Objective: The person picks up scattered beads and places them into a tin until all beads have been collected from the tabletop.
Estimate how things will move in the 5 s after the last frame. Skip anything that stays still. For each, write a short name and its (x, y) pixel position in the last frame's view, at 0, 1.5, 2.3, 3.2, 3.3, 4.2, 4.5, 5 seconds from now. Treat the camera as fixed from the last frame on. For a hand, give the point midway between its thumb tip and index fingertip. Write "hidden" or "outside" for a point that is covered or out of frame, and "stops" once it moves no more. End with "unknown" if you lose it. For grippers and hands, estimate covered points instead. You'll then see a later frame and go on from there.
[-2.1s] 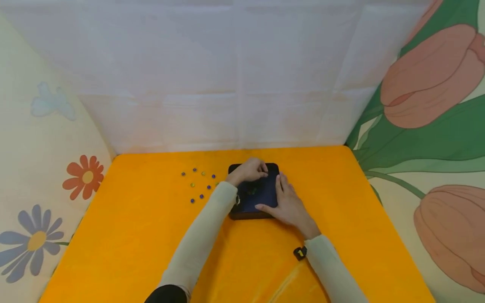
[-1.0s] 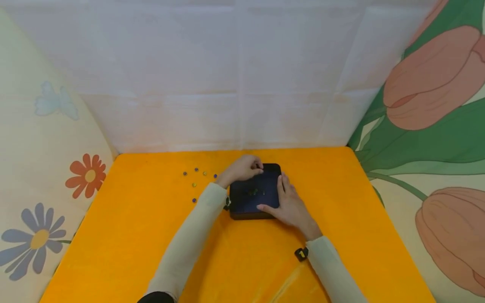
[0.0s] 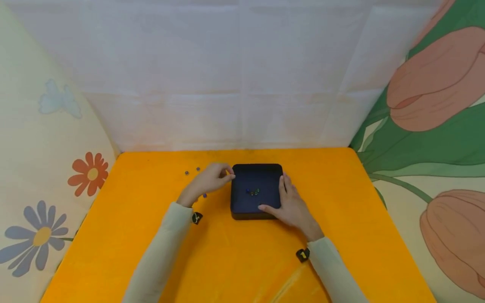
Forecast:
blue glass bead: (195, 200) (195, 200) (195, 200) (195, 199) (194, 199) (199, 195) (202, 193) (207, 185)
left hand: (226, 177) (185, 201) (188, 202) (188, 202) (188, 202) (192, 197) (195, 195) (201, 188)

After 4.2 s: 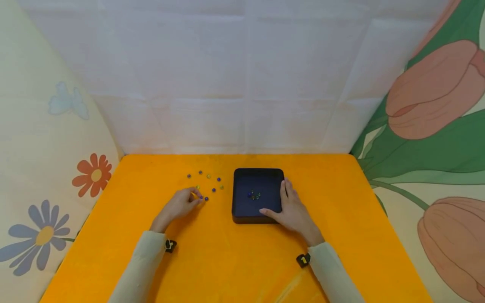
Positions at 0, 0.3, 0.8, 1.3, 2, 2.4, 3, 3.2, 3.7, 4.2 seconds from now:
blue glass bead: (202, 198) (204, 195) (209, 188) (218, 181) (232, 172) (242, 170) (253, 170) (257, 168) (264, 168) (270, 170)
left hand: (194, 199) (197, 197) (203, 191) (212, 182) (226, 174) (235, 171) (246, 172) (249, 171) (255, 170) (263, 171)

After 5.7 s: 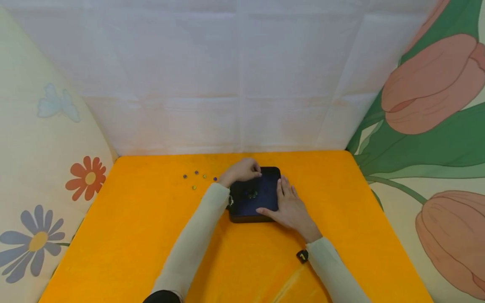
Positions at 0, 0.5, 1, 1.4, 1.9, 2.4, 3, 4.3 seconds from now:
left hand: (253, 174) (239, 174) (215, 184) (201, 194) (197, 201) (197, 201) (197, 200) (199, 193)

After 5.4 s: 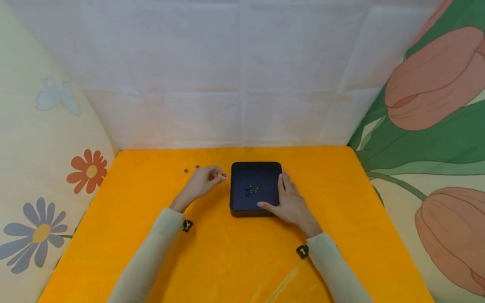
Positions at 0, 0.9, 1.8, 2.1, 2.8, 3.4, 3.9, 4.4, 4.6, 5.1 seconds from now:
blue glass bead: (224, 175) (237, 167) (254, 163) (258, 163) (265, 164) (270, 168) (268, 175) hidden hidden hidden
left hand: (217, 178) (231, 169) (247, 165) (252, 167) (258, 167) (264, 169) (261, 177) (259, 178) (260, 178) (254, 168)

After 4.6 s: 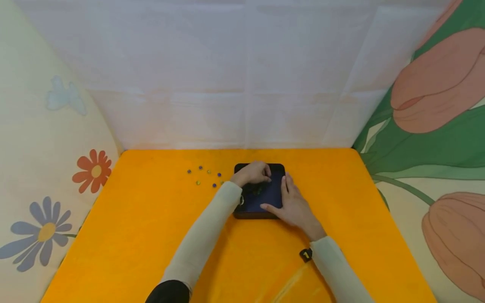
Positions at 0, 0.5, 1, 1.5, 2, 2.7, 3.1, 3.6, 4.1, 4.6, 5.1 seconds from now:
left hand: (263, 179) (257, 169) (238, 166) (217, 170) (200, 176) (193, 182) stops

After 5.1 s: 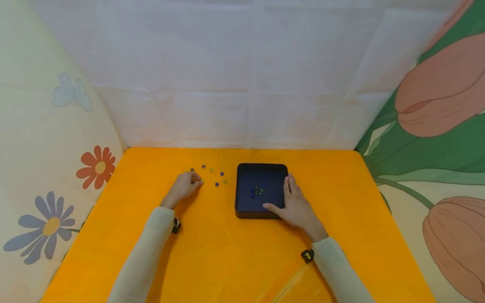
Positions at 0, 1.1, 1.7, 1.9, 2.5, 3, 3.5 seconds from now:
green glass bead: (202, 181) (211, 172) (222, 168) (226, 167) (236, 164) (246, 162) (255, 161)
left hand: (194, 182) (203, 174) (214, 169) (218, 168) (230, 165) (239, 163) (248, 163)

